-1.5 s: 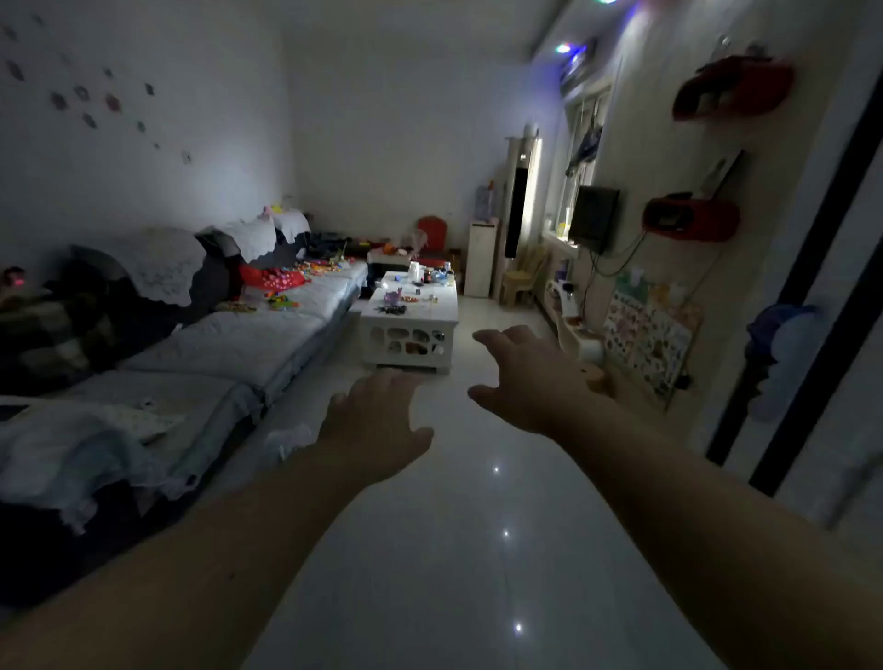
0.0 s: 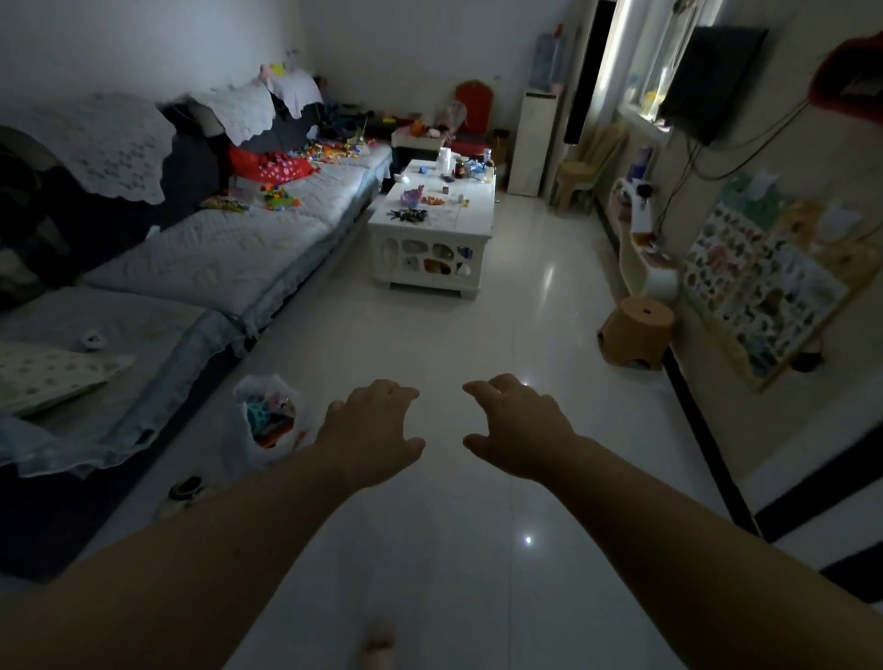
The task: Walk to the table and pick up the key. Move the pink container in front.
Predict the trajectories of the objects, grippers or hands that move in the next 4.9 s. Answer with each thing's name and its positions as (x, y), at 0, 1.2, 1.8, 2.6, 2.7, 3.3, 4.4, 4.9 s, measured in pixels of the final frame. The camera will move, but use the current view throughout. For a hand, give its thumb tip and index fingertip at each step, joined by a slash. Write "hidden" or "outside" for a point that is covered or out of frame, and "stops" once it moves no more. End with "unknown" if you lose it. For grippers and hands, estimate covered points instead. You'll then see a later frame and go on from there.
left hand: (425, 434)/(415, 381) (415, 184)/(405, 169) (364, 168)/(359, 163) (359, 141)/(359, 142) (357, 140)/(358, 141) (367, 140)/(374, 143) (401, 148)/(409, 150) (410, 179)/(421, 175)
right hand: (461, 435)/(466, 375) (429, 187)/(430, 171) (382, 167)/(384, 158) (370, 148)/(373, 145) (368, 145)/(371, 143) (375, 145)/(381, 146) (400, 153)/(405, 158) (413, 180)/(421, 180)

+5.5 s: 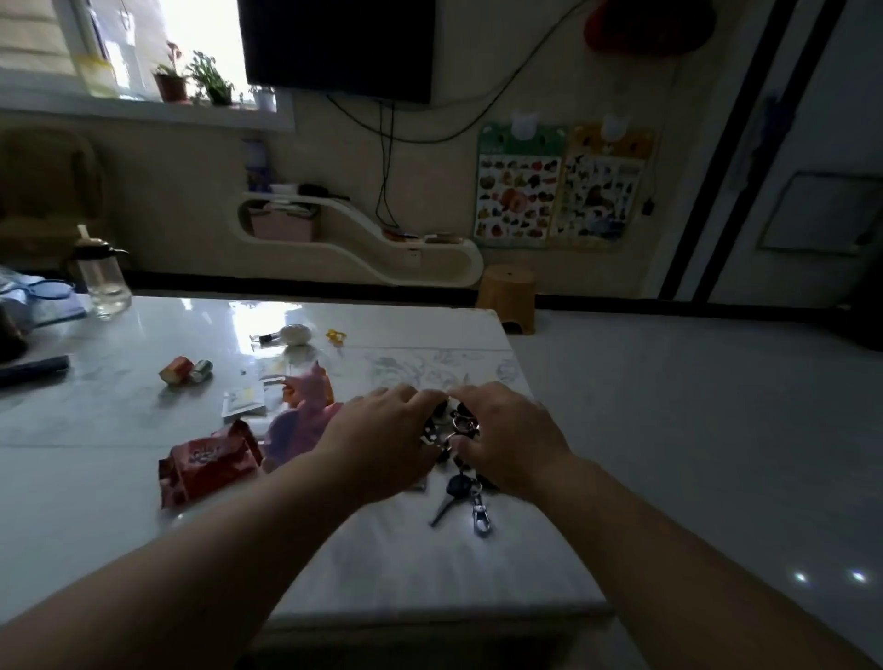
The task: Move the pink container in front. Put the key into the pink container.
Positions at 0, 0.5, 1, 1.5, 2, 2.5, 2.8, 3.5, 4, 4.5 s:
pink fox-shaped container: (299, 424) (299, 424) (299, 424) (299, 424) (314, 446) (358, 460) stops
keys with silver clasp: (466, 497) (466, 497) (466, 497) (466, 497) (466, 497) (466, 497) (463, 497) (334, 450) (362, 450) (340, 466)
left hand: (445, 441)/(446, 388) (456, 598)/(458, 491) (391, 568)/(381, 494) (343, 499)/(311, 440) (275, 466)/(262, 425) (320, 486)/(312, 443) (334, 487)/(322, 466) (333, 483)/(331, 475) stops
right hand: (452, 434)/(449, 386) (472, 572)/(469, 484) (415, 559)/(412, 495) (344, 548)/(357, 494) (342, 552)/(352, 492) (485, 470)/(474, 445) (473, 468)/(470, 472) (388, 410)/(388, 418) (419, 419)/(421, 410) (496, 463)/(505, 453)

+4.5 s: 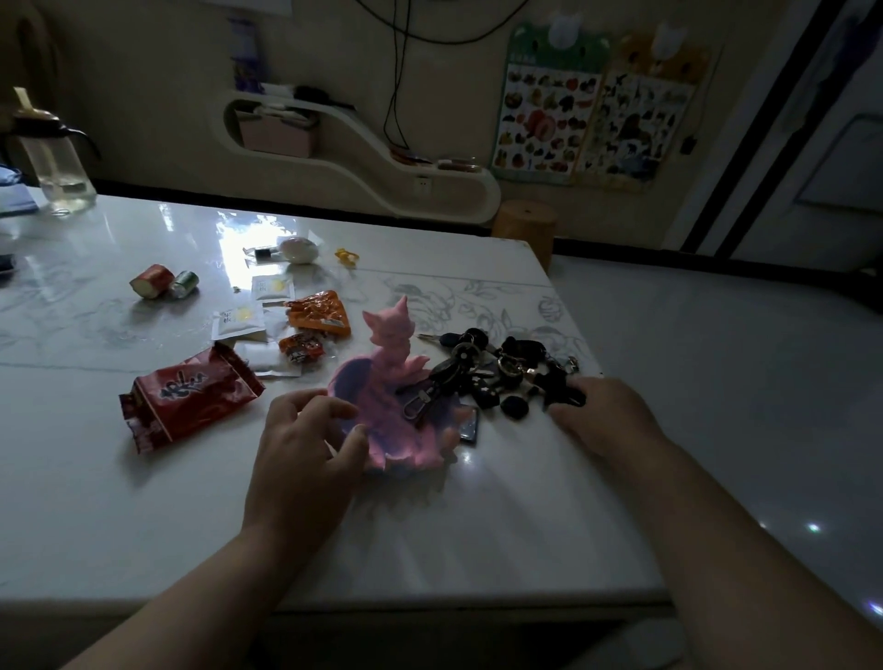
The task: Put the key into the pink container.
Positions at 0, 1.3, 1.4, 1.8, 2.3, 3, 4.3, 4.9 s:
keys with black loop strap: (541, 383) (420, 364) (413, 381) (392, 413) (421, 379) stops
small black-headed key: (515, 406) (515, 406) (515, 406) (515, 406) (515, 406) (515, 406) (392, 425) (396, 442)
right hand: (549, 409)/(558, 398) (442, 340)/(443, 346) (429, 355)/(431, 357) (418, 372)/(412, 359) (467, 338)/(464, 327) (568, 363)/(551, 336) (408, 420)/(421, 427) (474, 410)/(462, 383)

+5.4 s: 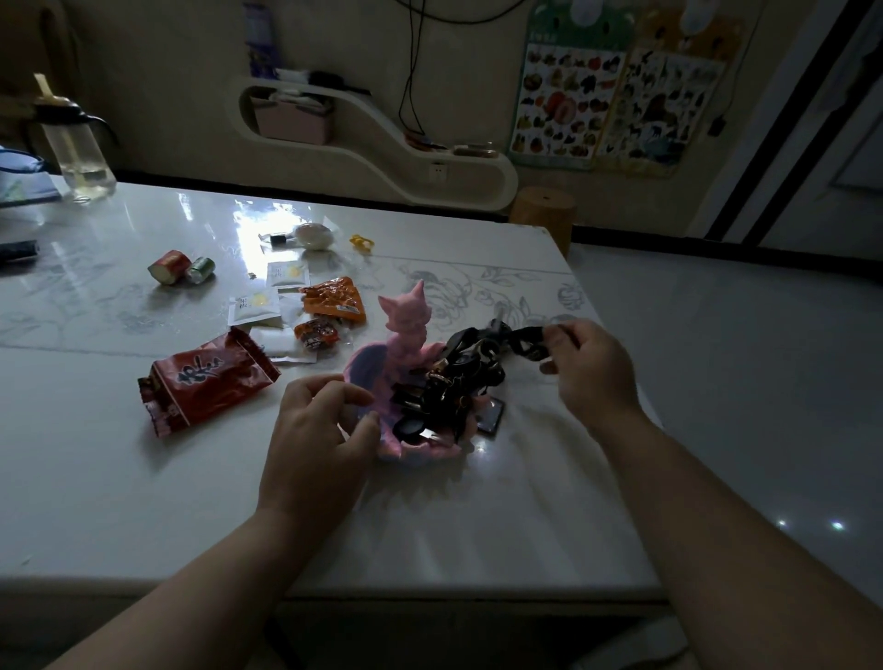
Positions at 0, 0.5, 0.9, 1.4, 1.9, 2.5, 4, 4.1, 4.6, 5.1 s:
keys with black printed lanyard: (521, 340) (547, 284) (473, 269) (426, 353) (399, 368) (396, 395) (396, 395) (396, 395) hidden hidden
key with black oval fob: (557, 357) (557, 357) (557, 357) (557, 357) (557, 357) (549, 350) (405, 299) (395, 318) (405, 367) (406, 365)
left hand: (372, 415)/(374, 400) (373, 416)/(376, 402) (370, 417)/(373, 402) (370, 416)/(373, 403) (367, 413)/(357, 376) (365, 414)/(363, 383) (369, 409)/(352, 368) stops
right hand: (549, 324)/(540, 340) (656, 202)/(623, 218) (569, 185)/(522, 194) (468, 297)/(455, 318) (407, 340)/(409, 340) (562, 361)/(560, 366) (418, 288)/(405, 288) (411, 302)/(398, 308) (420, 326)/(409, 319) (473, 395)/(484, 396)

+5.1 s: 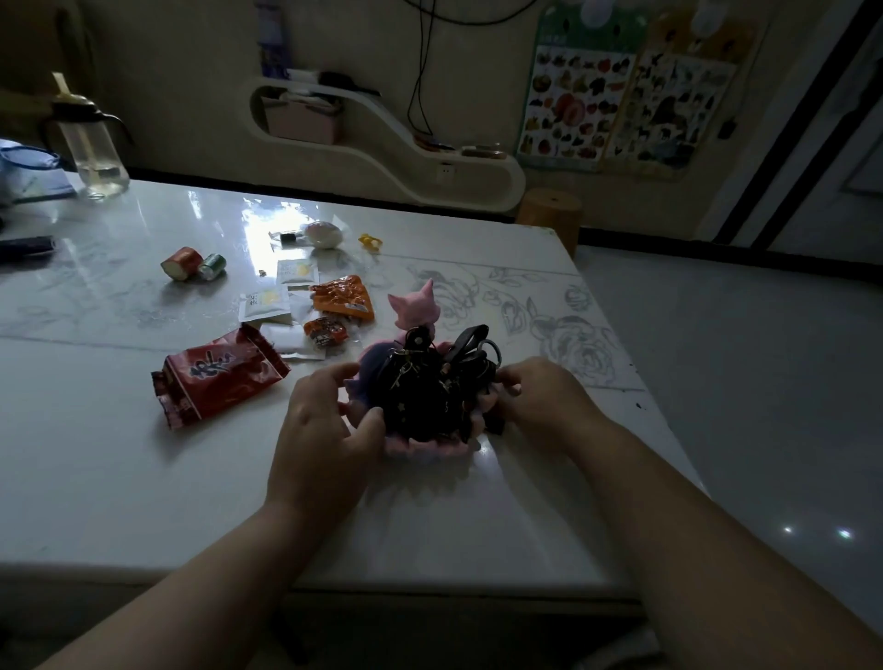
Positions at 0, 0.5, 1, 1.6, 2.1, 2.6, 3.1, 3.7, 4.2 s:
keys with rectangular tag: (497, 407) (530, 396) (530, 398) (555, 325) (399, 351) (404, 357) (402, 393) stops
right hand: (480, 395)/(490, 396) (562, 425)/(565, 424) (532, 401)/(528, 390) (586, 294)/(582, 298) (430, 301)/(420, 304) (439, 319)/(439, 330) (421, 329)/(423, 337) (419, 387)/(409, 380) (441, 375)/(436, 348)

